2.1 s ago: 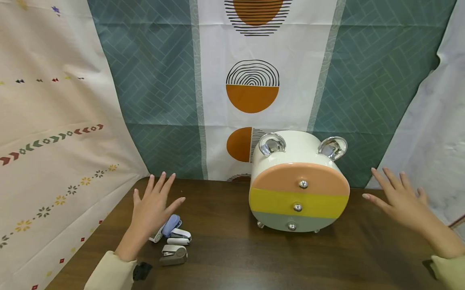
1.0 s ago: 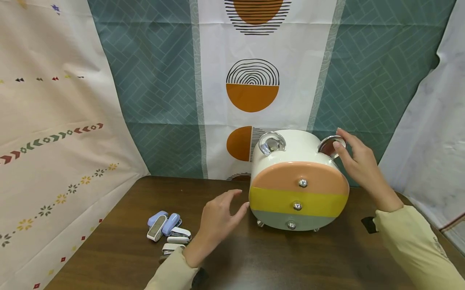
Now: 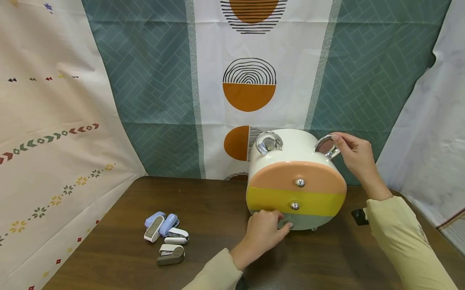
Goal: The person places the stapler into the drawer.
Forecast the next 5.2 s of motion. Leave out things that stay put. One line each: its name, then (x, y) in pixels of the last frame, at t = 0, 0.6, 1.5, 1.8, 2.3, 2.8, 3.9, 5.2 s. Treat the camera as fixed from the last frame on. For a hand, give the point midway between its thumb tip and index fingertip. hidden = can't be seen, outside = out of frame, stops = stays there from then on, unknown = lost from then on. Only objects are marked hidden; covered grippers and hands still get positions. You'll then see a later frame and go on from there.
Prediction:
green drawer with silver knob: (295, 221) (295, 222) (296, 223) (296, 228) (299, 239) (301, 245) stops
left hand: (285, 223) (286, 228) (288, 229) (289, 240) (294, 261) (300, 274) (275, 278) (179, 248)

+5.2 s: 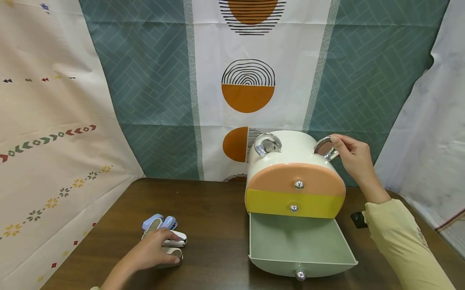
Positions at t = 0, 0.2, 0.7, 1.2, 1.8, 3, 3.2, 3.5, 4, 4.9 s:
olive-gray and white mini stapler: (174, 255) (174, 255) (171, 256) (169, 258) (181, 244) (263, 232) (274, 235) (282, 239) (281, 246) (288, 253)
left hand: (177, 251) (172, 254) (171, 257) (165, 263) (181, 247) (263, 235) (274, 237) (283, 241) (277, 249) (283, 256)

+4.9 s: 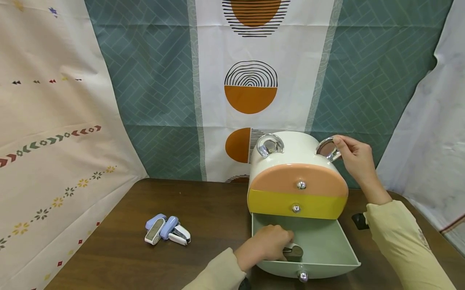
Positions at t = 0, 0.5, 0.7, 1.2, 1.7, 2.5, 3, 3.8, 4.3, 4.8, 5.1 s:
white mini stapler: (179, 235) (179, 235) (179, 235) (179, 235) (179, 235) (181, 236) (184, 238) (206, 222) (236, 220) (260, 228) (266, 238)
left hand: (286, 256) (278, 241) (264, 229) (217, 224) (184, 231) (174, 235) (178, 240) (201, 223) (231, 221) (256, 228) (266, 236)

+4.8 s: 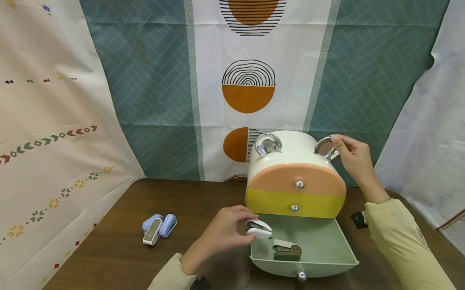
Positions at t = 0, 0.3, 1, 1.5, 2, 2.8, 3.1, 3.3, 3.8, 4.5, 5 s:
white mini stapler: (259, 229) (265, 238) (278, 248) (286, 253) stops
left hand: (254, 228) (264, 236) (277, 246) (278, 254) (280, 257) (255, 230) (227, 220) (212, 217) (164, 217) (149, 229) (145, 230)

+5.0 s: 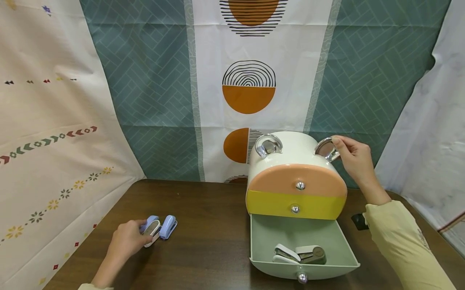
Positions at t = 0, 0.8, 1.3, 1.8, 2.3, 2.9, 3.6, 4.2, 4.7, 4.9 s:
white mini stapler with gray panel: (152, 232) (155, 223) (176, 222) (208, 223) (244, 231) (273, 242) (277, 248) (280, 255) (287, 253) (289, 251)
left hand: (145, 231) (154, 225) (174, 222) (206, 223) (240, 232) (269, 243) (271, 252) (277, 256) (279, 255) (281, 252)

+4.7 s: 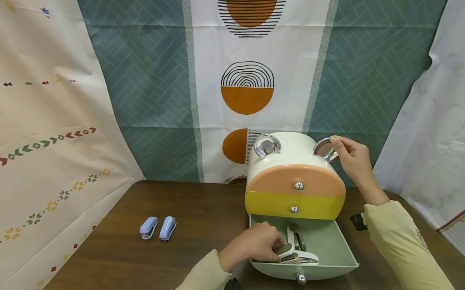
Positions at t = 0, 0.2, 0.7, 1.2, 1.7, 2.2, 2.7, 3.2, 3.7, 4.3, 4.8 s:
light blue mini stapler: (168, 228) (168, 228) (168, 228) (168, 228) (168, 228) (168, 227) (168, 227) (168, 227) (178, 217) (216, 217) (252, 229)
left hand: (278, 255) (280, 252) (280, 256) (282, 257) (259, 233) (191, 218) (165, 225) (164, 231) (174, 220) (213, 218) (250, 229)

